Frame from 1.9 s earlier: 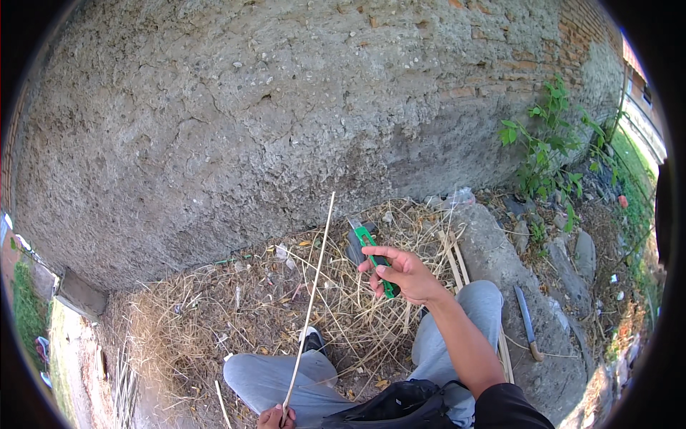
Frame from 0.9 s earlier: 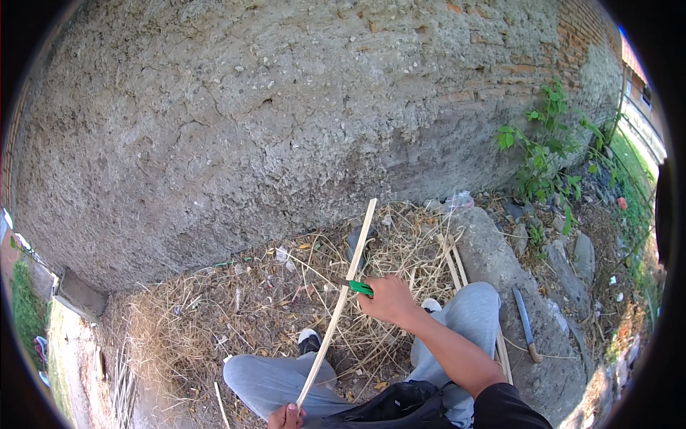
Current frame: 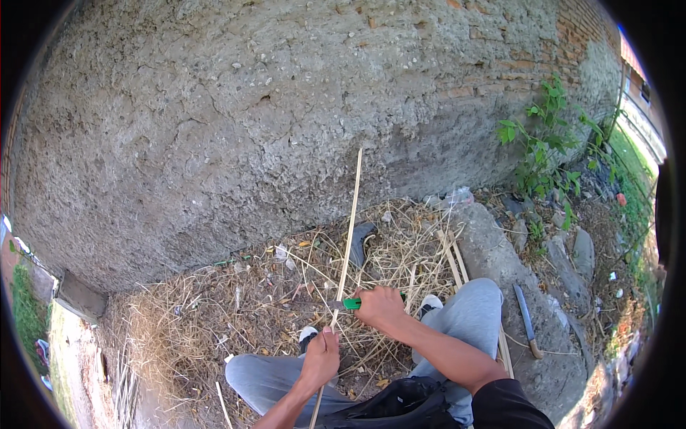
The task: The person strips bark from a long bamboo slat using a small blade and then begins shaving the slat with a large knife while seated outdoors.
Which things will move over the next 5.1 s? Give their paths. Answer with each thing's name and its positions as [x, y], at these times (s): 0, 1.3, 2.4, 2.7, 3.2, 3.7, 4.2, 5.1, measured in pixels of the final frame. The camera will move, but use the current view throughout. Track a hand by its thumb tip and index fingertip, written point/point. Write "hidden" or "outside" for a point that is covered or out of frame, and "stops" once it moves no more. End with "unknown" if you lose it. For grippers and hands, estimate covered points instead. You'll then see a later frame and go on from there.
long bamboo slat: [338, 302] [327, 374] [313, 268] [326, 250] [323, 245] [321, 245] [323, 246] [325, 255]
green utility knife: [356, 304] [387, 266] [404, 237] [422, 224] [426, 226] stops
left hand: [328, 328]/[335, 345] [295, 425]/[293, 428] [299, 301]/[290, 298] [298, 277]/[290, 271] [296, 261]/[288, 254] [295, 261]/[288, 255] [297, 263]/[293, 255] [312, 271]/[296, 264]
right hand: [359, 302]/[362, 300] [393, 269]/[395, 269] [387, 218]/[381, 228] [403, 211]/[401, 219] [408, 211]/[408, 219] [408, 207]/[407, 215] [414, 207]/[413, 216] [411, 205]/[414, 217]

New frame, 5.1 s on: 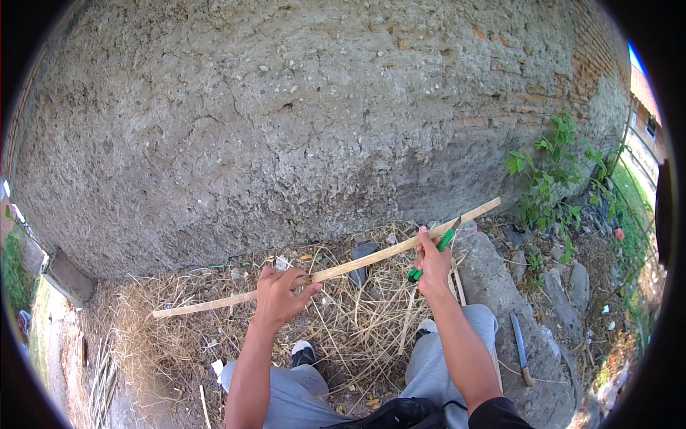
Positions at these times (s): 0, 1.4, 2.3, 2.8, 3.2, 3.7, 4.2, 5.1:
long bamboo slat: [334, 271] [349, 295] [351, 310] [338, 331] [330, 364] [305, 352] [325, 319] [340, 336]
green utility knife: [438, 247] [364, 305] [373, 284] [374, 278] [397, 272] [357, 306] [347, 329] [369, 289]
left hand: [319, 286]/[303, 278] [339, 307]/[348, 319] [342, 327]/[347, 341] [312, 381]/[318, 394] [284, 422]/outside [275, 412]/[283, 424] [312, 346]/[324, 356] [322, 379]/[323, 388]
right hand: [423, 229]/[425, 241] [366, 309]/[372, 310] [374, 290]/[373, 283] [376, 284]/[379, 283] [404, 277]/[407, 278] [351, 308]/[359, 318] [352, 334]/[354, 332] [371, 296]/[378, 295]

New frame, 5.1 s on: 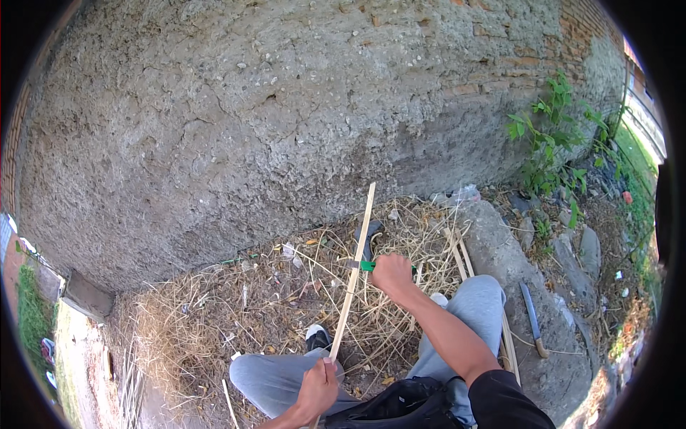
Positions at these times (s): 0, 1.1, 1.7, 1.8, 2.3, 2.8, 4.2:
long bamboo slat: [344, 316] [331, 365] [325, 295] [345, 295] [350, 281] [346, 286] [334, 362]
green utility knife: [371, 267] [408, 265] [371, 277] [364, 287] [364, 291] [363, 292] [383, 261]
left hand: [329, 360]/[332, 369] outside [305, 348]/[298, 358] [327, 337]/[317, 352] [352, 308]/[345, 323] [351, 308]/[344, 320] [312, 426]/outside
right hand: [374, 275]/[381, 273] [407, 268]/[412, 269] [363, 282]/[370, 286] [361, 290]/[368, 291] [368, 295]/[377, 295] [368, 298]/[376, 297] [389, 266]/[391, 266]

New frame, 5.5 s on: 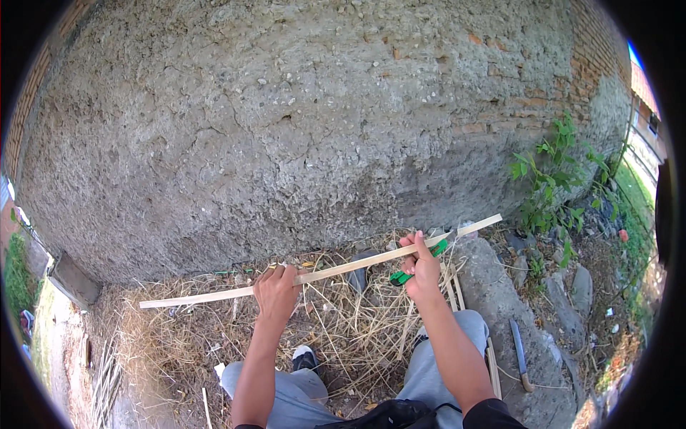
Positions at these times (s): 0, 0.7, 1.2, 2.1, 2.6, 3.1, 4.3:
long bamboo slat: [330, 272] [323, 273] [344, 275] [339, 277] [339, 279] [348, 277] [368, 261]
green utility knife: [427, 258] [409, 271] [397, 274] [394, 277] [389, 279] [382, 280] [366, 284]
left hand: [298, 275]/[291, 275] [309, 274]/[297, 278] [344, 288]/[332, 266] [345, 285]/[345, 282] [343, 286]/[345, 281] [339, 282]/[340, 281] [323, 265]/[332, 269]
right hand: [423, 230]/[409, 235] [396, 251]/[394, 254] [378, 260]/[375, 267] [374, 263]/[369, 268] [368, 266]/[365, 274] [360, 268]/[359, 280] [342, 279]/[344, 285]

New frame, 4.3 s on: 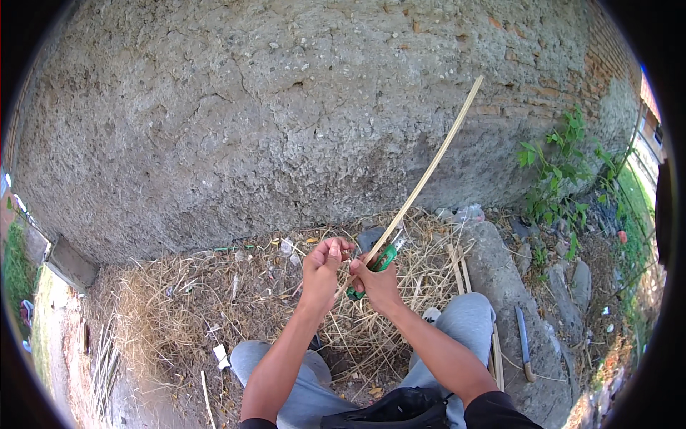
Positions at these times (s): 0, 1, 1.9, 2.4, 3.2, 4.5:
long bamboo slat: [384, 238] [381, 253] [393, 240] [397, 243] [232, 202] [307, 190]
green utility knife: [381, 263] [426, 244] [437, 241] [431, 256] [523, 379] [509, 392]
left hand: [337, 241]/[346, 246] [369, 267]/[358, 250] [352, 253]/[354, 253] [378, 267]/[378, 248] [237, 200]/[225, 173] [333, 247]/[329, 236]
right hand: [355, 258]/[357, 264] [428, 220]/[413, 229] [409, 226]/[408, 231] [401, 239]/[400, 243] [523, 377]/[527, 369] [523, 363]/[528, 355]

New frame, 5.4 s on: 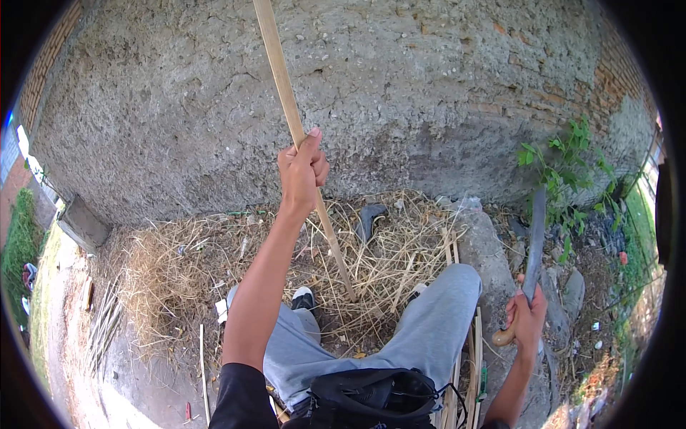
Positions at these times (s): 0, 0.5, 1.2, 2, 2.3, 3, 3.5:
long bamboo slat: [301, 145] [289, 167] [292, 158] [292, 156] [295, 155] [302, 150] [290, 151]
large knife with wooden handle: [533, 268] [338, 244] [335, 250] [340, 243] [341, 245] [349, 243] [340, 250]
left hand: [313, 129]/[301, 163] [293, 143]/[295, 175] [296, 141]/[302, 171] [300, 140]/[306, 171] [304, 138]/[308, 169] [312, 135]/[317, 165] [301, 139]/[304, 170]
right hand: [520, 290]/[516, 284] [348, 270]/[345, 270] [340, 267]/[343, 273] [346, 265]/[350, 273] [348, 267]/[351, 271] [352, 261]/[345, 270] [345, 270]/[352, 277]

